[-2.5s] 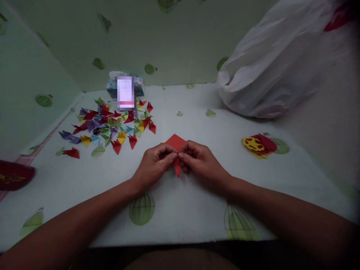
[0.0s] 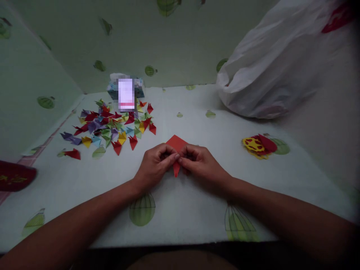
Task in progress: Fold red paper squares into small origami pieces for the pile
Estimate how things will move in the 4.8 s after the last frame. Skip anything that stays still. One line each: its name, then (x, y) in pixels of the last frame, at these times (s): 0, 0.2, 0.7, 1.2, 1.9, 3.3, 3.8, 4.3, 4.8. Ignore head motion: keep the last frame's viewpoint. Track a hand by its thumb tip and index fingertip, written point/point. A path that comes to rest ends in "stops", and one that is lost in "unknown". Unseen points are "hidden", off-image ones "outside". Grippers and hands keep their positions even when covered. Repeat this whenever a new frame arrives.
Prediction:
left hand: (179, 155)/(175, 159) (177, 153)/(174, 159) (177, 154)/(174, 160) (178, 155)/(176, 159) (180, 155)/(176, 157) (178, 157)/(174, 150) (174, 152)/(171, 145) (173, 144)/(173, 143) (176, 150)/(174, 150)
right hand: (177, 159)/(183, 162) (176, 159)/(182, 162) (177, 160)/(183, 164) (177, 159)/(184, 162) (178, 156)/(185, 159) (176, 156)/(179, 158) (176, 161)/(178, 160) (181, 148)/(187, 150) (176, 153)/(180, 155)

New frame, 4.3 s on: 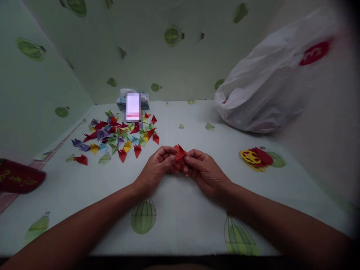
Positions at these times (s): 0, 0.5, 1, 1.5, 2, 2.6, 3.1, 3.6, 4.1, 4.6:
left hand: (176, 153)/(176, 153) (178, 159)/(176, 159) (180, 164)/(177, 162) (183, 163)/(177, 160) (181, 164)/(177, 161) (179, 160)/(172, 158) (179, 157)/(177, 165) stops
right hand: (183, 157)/(188, 160) (179, 162)/(182, 164) (179, 167)/(180, 167) (181, 161)/(185, 162) (181, 164)/(185, 165) (184, 156)/(185, 158) (182, 156)/(184, 164) (182, 158)/(187, 166) (183, 156)/(185, 166) (181, 161)/(187, 169)

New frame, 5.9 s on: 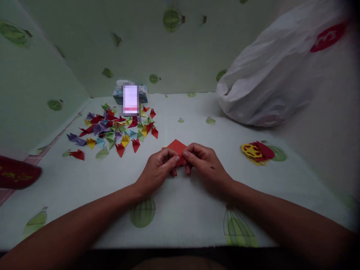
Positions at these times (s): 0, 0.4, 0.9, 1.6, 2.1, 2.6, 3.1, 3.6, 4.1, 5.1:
left hand: (182, 156)/(179, 164) (180, 154)/(177, 164) (182, 156)/(179, 164) (182, 155)/(177, 165) (182, 155)/(174, 163) (181, 158)/(173, 166) (184, 161)/(177, 151) (182, 159)/(177, 155) (181, 154)/(176, 157) (180, 152)/(175, 161)

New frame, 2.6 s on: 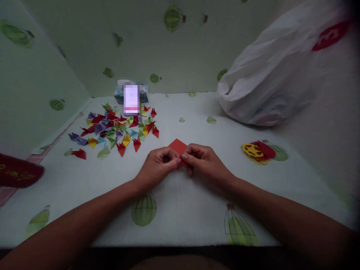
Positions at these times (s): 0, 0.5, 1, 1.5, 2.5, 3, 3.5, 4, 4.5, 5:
left hand: (182, 158)/(174, 166) (185, 161)/(178, 150) (183, 158)/(178, 155) (182, 153)/(177, 156) (181, 151)/(176, 160) (180, 152)/(176, 157) (180, 151)/(178, 158) (182, 153)/(178, 158) (180, 151)/(179, 159) (182, 155)/(177, 160)
right hand: (179, 154)/(186, 162) (184, 149)/(189, 157) (182, 152)/(186, 159) (182, 152)/(186, 159) (183, 149)/(188, 161) (186, 146)/(189, 156) (182, 154)/(185, 159) (181, 158)/(184, 164) (181, 154)/(185, 163) (184, 148)/(189, 157)

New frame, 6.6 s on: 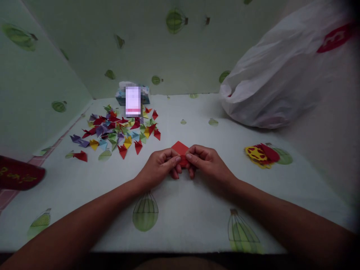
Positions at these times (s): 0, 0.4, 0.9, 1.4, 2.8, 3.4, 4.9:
left hand: (184, 158)/(180, 165) (181, 153)/(175, 162) (174, 146)/(172, 152) (176, 152)/(174, 155) (184, 159)/(177, 154) stops
right hand: (183, 154)/(189, 162) (184, 152)/(190, 159) (186, 149)/(191, 156) (186, 150)/(187, 151) (183, 158)/(186, 153) (182, 158)/(186, 153) (183, 160)/(185, 162)

